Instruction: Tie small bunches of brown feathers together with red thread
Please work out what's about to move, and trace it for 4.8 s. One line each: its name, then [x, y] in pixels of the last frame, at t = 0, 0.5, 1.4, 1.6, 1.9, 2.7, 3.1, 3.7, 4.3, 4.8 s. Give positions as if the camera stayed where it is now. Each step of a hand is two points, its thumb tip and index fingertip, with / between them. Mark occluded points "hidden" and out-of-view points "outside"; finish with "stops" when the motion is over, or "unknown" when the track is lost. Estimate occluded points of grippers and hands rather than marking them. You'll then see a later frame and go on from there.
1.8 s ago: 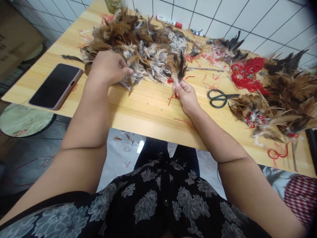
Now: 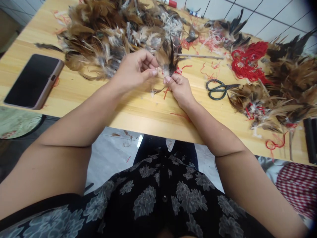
small bunch of brown feathers: [169, 61] [173, 59] [175, 57] [175, 57] [174, 58] [167, 63] [168, 61] [166, 64] [169, 63] [173, 59]
single brown feather: [158, 70] [156, 90] [155, 76] [157, 76] [159, 77] [160, 75] hidden hidden hidden hidden
left hand: [165, 74]/[156, 70] [152, 90]/[149, 88] [154, 78]/[147, 74] [157, 76]/[150, 74] [158, 77]/[154, 74] [161, 74]/[156, 74] [158, 66]/[156, 63] [163, 76]/[157, 61] [166, 74]/[163, 63] [158, 54]/[152, 60]
right hand: [157, 72]/[163, 83] [165, 68]/[166, 82] [164, 68]/[165, 80] [163, 68]/[166, 80] [163, 69]/[165, 80] [153, 73]/[165, 85] [156, 69]/[166, 83] [151, 74]/[163, 83] [150, 71]/[163, 82] [159, 67]/[167, 79]

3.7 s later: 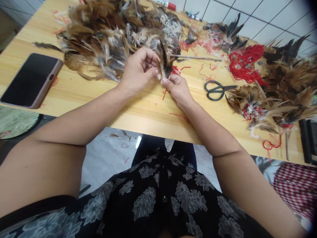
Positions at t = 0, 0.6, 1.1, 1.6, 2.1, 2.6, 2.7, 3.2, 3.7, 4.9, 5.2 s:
small bunch of brown feathers: [165, 65] [168, 64] [172, 61] [167, 63] [158, 69] [156, 67] [156, 67] [176, 56] [178, 57] [171, 64] [173, 66]
left hand: [162, 77]/[157, 62] [165, 74]/[162, 64] [157, 54]/[152, 61] [170, 80]/[159, 80] [168, 84]/[159, 82] [167, 86]/[159, 78] [168, 86]/[159, 79] [141, 46]/[127, 47] [145, 71]/[140, 71] [166, 73]/[167, 76] [170, 74]/[169, 77]
right hand: [150, 75]/[162, 84] [150, 71]/[162, 83] [158, 67]/[166, 79] [150, 74]/[163, 86] [148, 82]/[161, 90] unknown

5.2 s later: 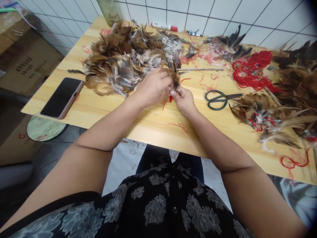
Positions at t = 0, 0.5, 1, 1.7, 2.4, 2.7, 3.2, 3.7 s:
small bunch of brown feathers: [173, 79] [180, 72] [181, 71] [176, 76] [176, 77] [186, 69] [178, 75] [170, 79]
left hand: [171, 86]/[170, 89] [130, 66]/[133, 63] [154, 69]/[148, 73] [167, 84]/[165, 87] [173, 81]/[167, 88] [168, 76]/[168, 77] [183, 87]/[170, 91] [182, 90]/[168, 88]
right hand: [165, 90]/[170, 96] [175, 82]/[174, 91] [173, 79]/[176, 91] [167, 84]/[172, 94] [160, 84]/[172, 94] [169, 76]/[174, 87] [164, 83]/[173, 93] [165, 91]/[168, 97]

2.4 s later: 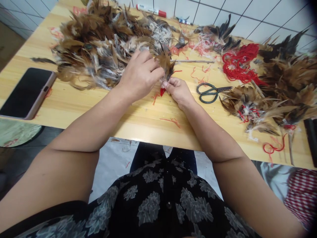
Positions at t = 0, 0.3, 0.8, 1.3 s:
small bunch of brown feathers: [166, 68] [177, 60] [168, 66] [161, 71]
left hand: [164, 73]/[158, 80] [158, 67]/[158, 68] [175, 79]/[161, 84] [174, 83]/[159, 81]
right hand: [150, 76]/[163, 87] [159, 67]/[166, 80] [154, 75]/[164, 87] [156, 84]/[159, 90]

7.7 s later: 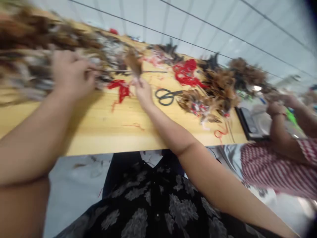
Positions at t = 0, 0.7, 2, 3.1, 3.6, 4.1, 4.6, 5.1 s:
small bunch of brown feathers: [134, 65] [134, 64] [133, 65] [130, 68] [124, 71] [132, 68] stops
right hand: [129, 77]/[130, 85] [128, 71]/[132, 84] [126, 72]/[129, 85] [121, 73]/[126, 86] [113, 78]/[123, 89] [121, 74]/[126, 82] [117, 68]/[130, 84] [122, 76]/[132, 86]

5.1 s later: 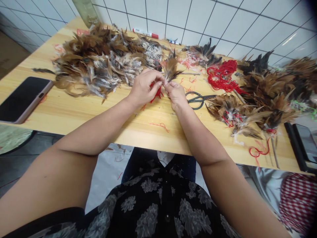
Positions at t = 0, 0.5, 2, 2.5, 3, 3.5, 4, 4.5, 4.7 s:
small bunch of brown feathers: [170, 70] [165, 72] [176, 66] [174, 68] [168, 71] [163, 74] stops
left hand: [164, 82]/[160, 83] [166, 86]/[158, 83] [153, 75]/[147, 73] [162, 86]/[156, 82] [160, 84]/[155, 80] [161, 79]/[152, 78] [160, 77]/[153, 76] [162, 84]/[160, 86] [163, 84]/[158, 86]
right hand: [157, 78]/[165, 88] [147, 79]/[162, 89] [161, 69]/[168, 85] [164, 70]/[164, 85] unknown

